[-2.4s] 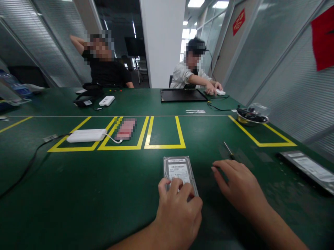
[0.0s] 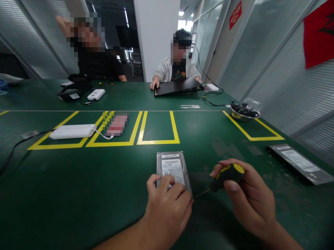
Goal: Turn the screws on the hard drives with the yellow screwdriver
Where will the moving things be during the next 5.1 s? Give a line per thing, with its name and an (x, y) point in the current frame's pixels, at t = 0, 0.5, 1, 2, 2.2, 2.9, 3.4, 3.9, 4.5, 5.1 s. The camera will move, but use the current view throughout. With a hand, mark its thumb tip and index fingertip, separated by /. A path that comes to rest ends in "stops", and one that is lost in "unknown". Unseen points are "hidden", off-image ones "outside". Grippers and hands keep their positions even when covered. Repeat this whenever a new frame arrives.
yellow and black screwdriver: (219, 182) (215, 182) (213, 186) (210, 193) (210, 193) (210, 195) (210, 193) (207, 191) (205, 190) (204, 188)
right hand: (225, 181)/(221, 164) (219, 182)/(214, 165) (220, 193)/(221, 168) (224, 200)/(219, 186) (226, 196)/(219, 185) (232, 197)/(225, 192) (229, 195)/(224, 192) (224, 195)/(218, 188) (221, 195)/(213, 185) (210, 191)/(210, 177)

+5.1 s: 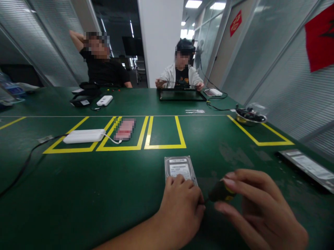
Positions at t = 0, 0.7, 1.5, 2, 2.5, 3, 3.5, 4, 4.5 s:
right hand: (224, 196)/(225, 183) (225, 196)/(225, 180) (219, 192)/(220, 170) (216, 197)/(217, 185) (218, 196)/(218, 178) (223, 196)/(224, 175) (225, 197)/(223, 176) (221, 200)/(221, 180) (219, 199)/(220, 190)

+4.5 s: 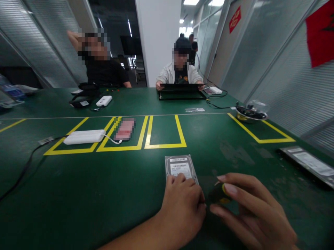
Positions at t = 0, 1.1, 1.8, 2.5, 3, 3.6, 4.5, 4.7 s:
yellow and black screwdriver: (217, 194) (217, 188) (218, 185) (218, 184) (218, 183) (222, 186) (222, 196) (221, 195)
right hand: (220, 198)/(221, 189) (224, 197)/(224, 179) (221, 191)/(227, 171) (223, 193)/(228, 172) (221, 194)/(224, 172) (230, 193)/(232, 175) (231, 206)/(226, 187) (236, 203)/(225, 185)

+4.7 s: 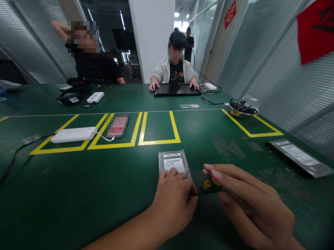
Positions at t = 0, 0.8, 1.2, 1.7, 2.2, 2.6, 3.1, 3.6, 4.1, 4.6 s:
right hand: (223, 193)/(211, 176) (216, 193)/(212, 176) (214, 193)/(216, 179) (217, 189)/(214, 175) (214, 193)/(210, 175) (212, 195)/(208, 173) (212, 192)/(208, 170) (213, 190)/(206, 170) (218, 188)/(210, 165) (211, 187)/(206, 170)

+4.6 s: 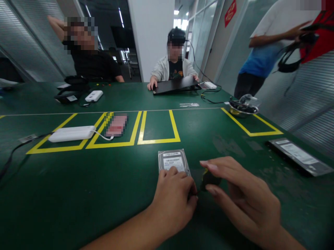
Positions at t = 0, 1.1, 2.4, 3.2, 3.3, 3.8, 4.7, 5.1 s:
yellow and black screwdriver: hidden hidden (248, 147) (231, 154) (231, 154) (223, 152) stops
left hand: (196, 194)/(194, 195) (194, 195)/(193, 196) (195, 198)/(194, 195) (196, 204)/(196, 199) (198, 209)/(199, 206) unknown
right hand: (212, 186)/(207, 168) (220, 188)/(214, 169) (258, 147)/(266, 137) (227, 160)/(226, 155) (227, 159)/(227, 154) (227, 156)/(227, 149) (157, 191)/(162, 161) (159, 185)/(161, 166)

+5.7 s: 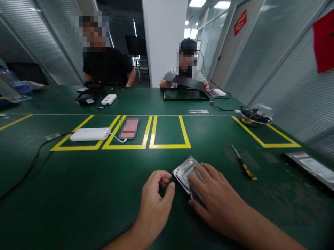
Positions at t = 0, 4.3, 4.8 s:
left hand: (171, 182)/(171, 179) outside/(231, 248) outside/(227, 246)

